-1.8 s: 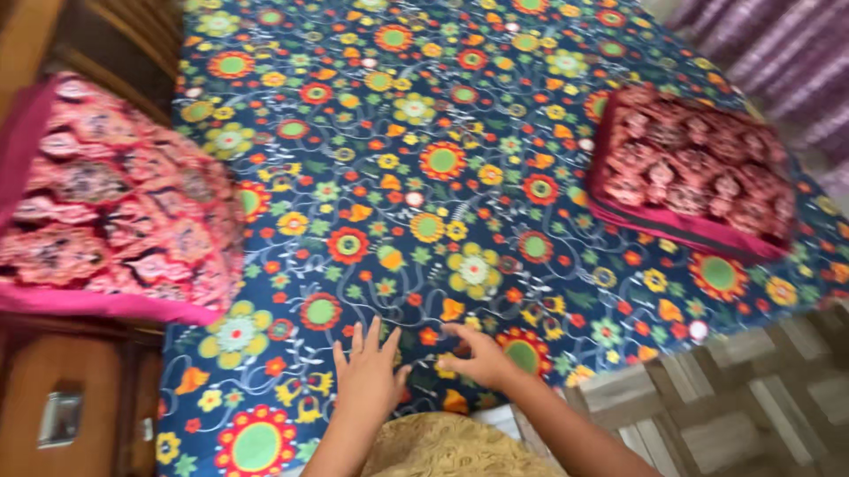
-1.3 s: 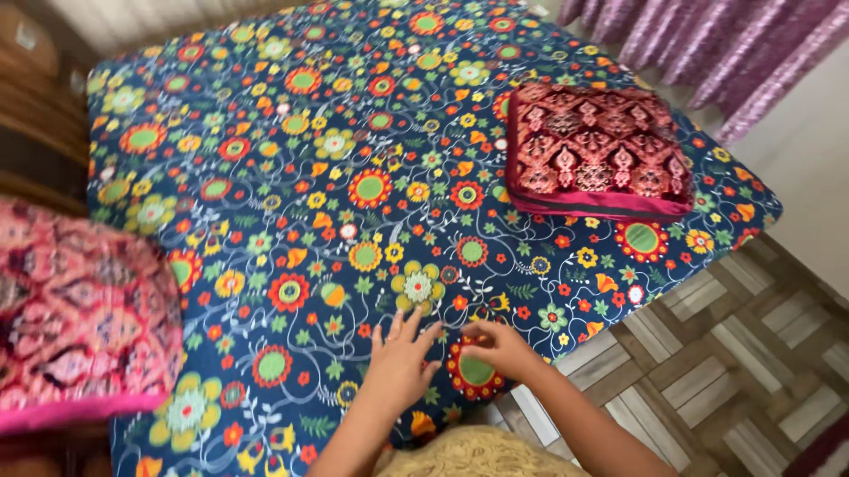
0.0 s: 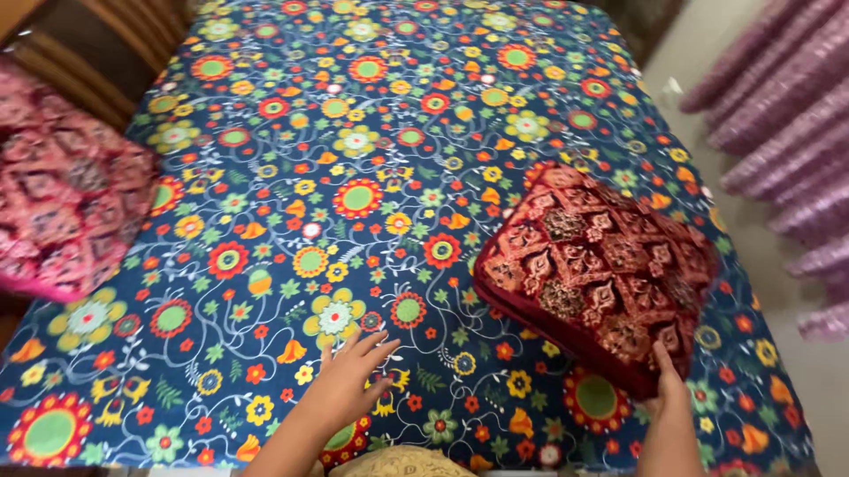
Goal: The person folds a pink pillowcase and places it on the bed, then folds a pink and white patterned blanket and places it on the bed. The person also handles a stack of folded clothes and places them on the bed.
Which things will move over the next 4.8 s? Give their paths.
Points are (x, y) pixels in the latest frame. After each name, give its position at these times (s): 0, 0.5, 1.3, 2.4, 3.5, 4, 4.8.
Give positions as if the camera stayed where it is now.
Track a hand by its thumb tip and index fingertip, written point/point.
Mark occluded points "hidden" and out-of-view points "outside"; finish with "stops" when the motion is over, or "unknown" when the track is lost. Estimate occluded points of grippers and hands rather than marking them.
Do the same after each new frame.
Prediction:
red patterned cushion with maroon back: (597, 272) (508, 242) (266, 341) (297, 358) (310, 352) (242, 362) (269, 329)
left hand: (387, 387)/(397, 342) (328, 308)/(326, 316) (251, 398)/(231, 323) (261, 419)/(247, 341) (283, 426)/(273, 347) (128, 448)/(96, 413) (217, 403)/(213, 358)
right hand: (659, 336)/(646, 342) (512, 252)/(534, 226) (348, 342)/(376, 303) (299, 270)/(331, 233) (245, 263)/(260, 246) (159, 345)/(174, 301) (275, 387)/(274, 339)

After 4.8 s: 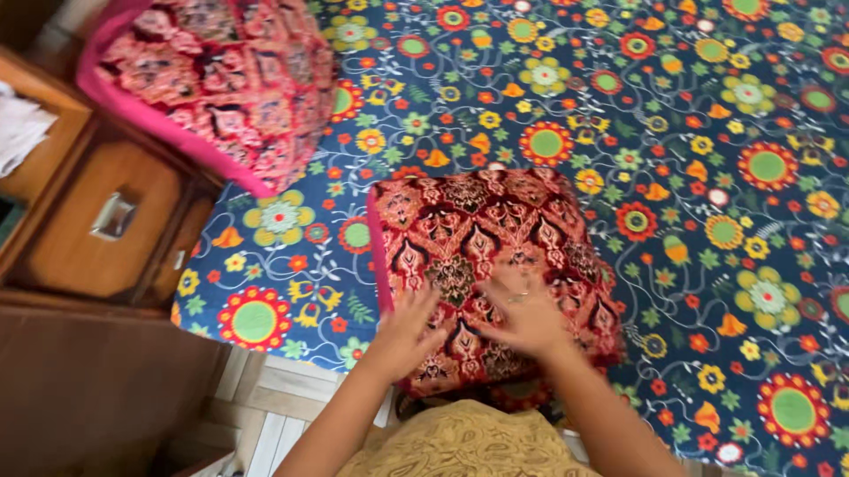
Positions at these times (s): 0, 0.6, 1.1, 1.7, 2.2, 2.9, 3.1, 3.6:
red patterned cushion with maroon back: (488, 272) (502, 255) (516, 244) (541, 238) (535, 280) (492, 289) (483, 282) (473, 281)
left hand: (442, 335)/(432, 290) (429, 279)/(409, 245) (453, 309)/(417, 276) (460, 325)/(428, 282) (360, 335)/(352, 303) (480, 328)/(452, 243) (456, 333)/(425, 243) (452, 336)/(417, 255)
right hand: (485, 329)/(488, 281) (465, 384)/(437, 369) (630, 251)/(613, 275) (655, 186)/(638, 207) (415, 354)/(427, 354) (633, 211)/(674, 178) (635, 195)/(718, 160) (574, 185)/(627, 155)

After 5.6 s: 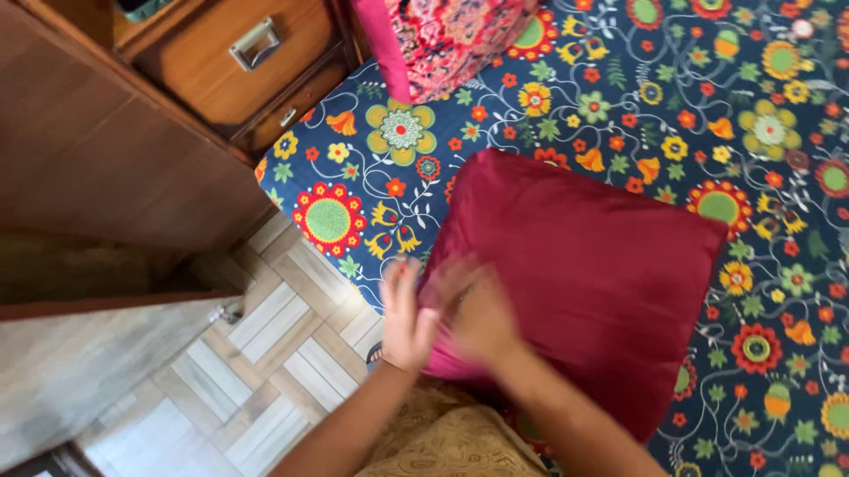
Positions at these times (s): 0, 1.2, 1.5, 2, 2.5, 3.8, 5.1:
red patterned cushion with maroon back: (577, 291) (576, 247) (570, 245) (561, 266) (522, 255) (522, 264) (573, 271)
left hand: (440, 307)/(421, 262) (483, 234)/(482, 185) (478, 227)/(464, 179) (484, 264)/(487, 215) (466, 315)/(460, 221) (471, 314)/(464, 216) (391, 267)/(384, 215)
right hand: (450, 317)/(456, 295) (660, 355)/(693, 350) (670, 327)/(713, 339) (538, 290)/(553, 264) (608, 214)/(621, 213) (681, 265)/(754, 257) (390, 338)/(394, 312)

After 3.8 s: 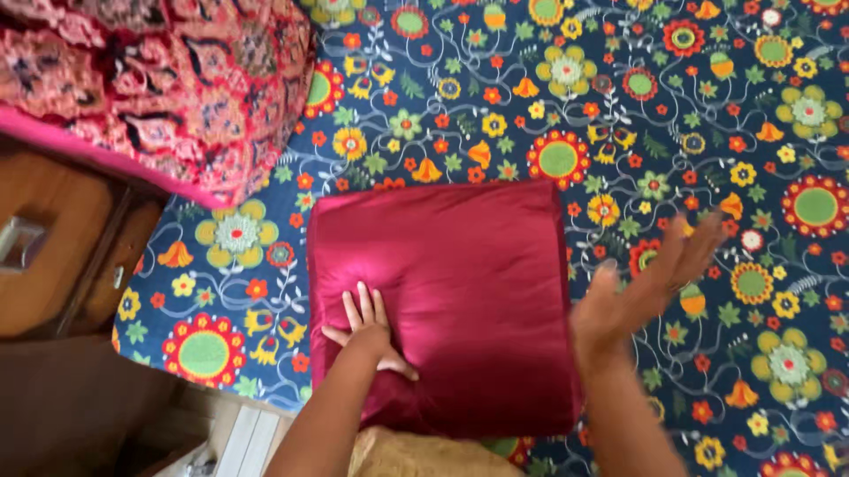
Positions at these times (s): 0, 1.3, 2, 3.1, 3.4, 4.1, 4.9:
red patterned cushion with maroon back: (444, 307) (476, 303) (468, 268) (465, 271) (451, 280) (452, 300) (429, 408)
left hand: (416, 382)/(372, 289) (270, 414)/(241, 368) (309, 393)/(278, 355) (356, 300)/(336, 287) (326, 320)/(327, 306) (267, 346)/(259, 294) (316, 315)/(305, 280)
right hand: (556, 258)/(613, 220) (342, 453)/(341, 420) (459, 253)/(453, 237) (536, 287)/(540, 286) (393, 332)/(429, 323) (438, 325)/(457, 323) (511, 393)/(540, 334)

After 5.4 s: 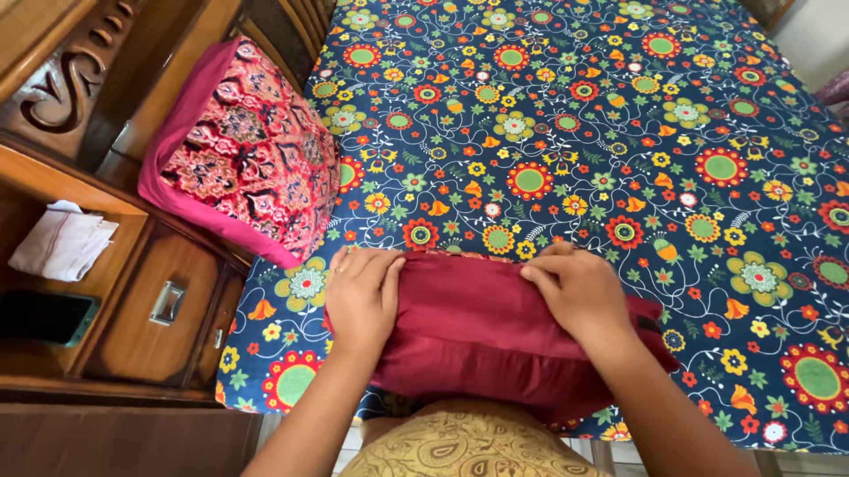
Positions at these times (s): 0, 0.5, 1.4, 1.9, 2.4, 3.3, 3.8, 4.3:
red patterned cushion with maroon back: (484, 329) (499, 341) (469, 328) (459, 307) (503, 289) (500, 257) (486, 203) (435, 86)
left hand: (400, 258)/(397, 256) (404, 369)/(379, 360) (441, 276)/(437, 263) (458, 260)/(451, 246) (438, 258)/(373, 225) (416, 240)/(410, 186) (198, 104)/(200, 70) (193, 51)/outside
right hand: (525, 275)/(527, 273) (579, 350)/(582, 340) (515, 279)/(531, 274) (553, 276)/(586, 290) (500, 324)/(502, 208) (498, 244)/(505, 194) (504, 197)/(546, 197) (423, 21)/(447, 12)

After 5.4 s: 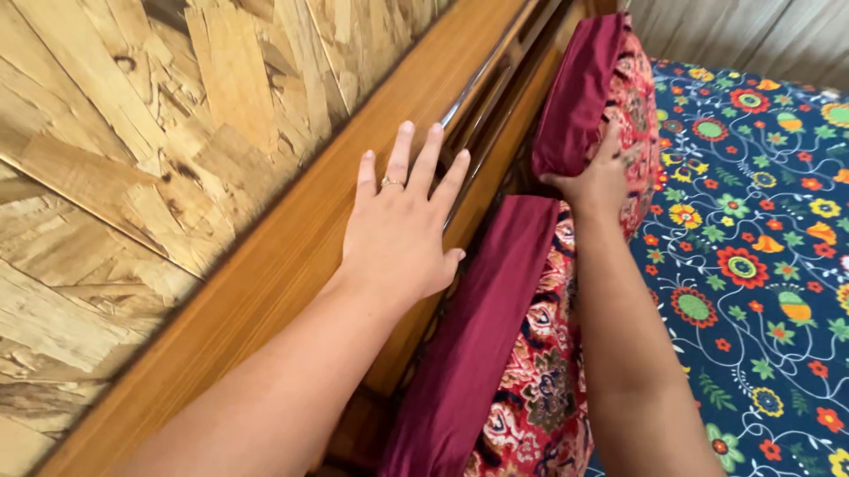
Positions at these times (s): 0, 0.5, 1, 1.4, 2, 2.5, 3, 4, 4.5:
red patterned cushion with maroon back: (600, 119) (608, 129) (599, 129) (602, 132) (573, 157) (573, 157) hidden hidden hidden
left hand: (459, 261)/(466, 148) (473, 271)/(480, 162) (468, 274)/(474, 169) (473, 273)/(480, 168) (486, 269)/(473, 180) outside/(775, 434) unknown
right hand: (555, 180)/(597, 149) (551, 176)/(593, 144) (573, 188)/(592, 164) (596, 191)/(587, 180) outside outside unknown

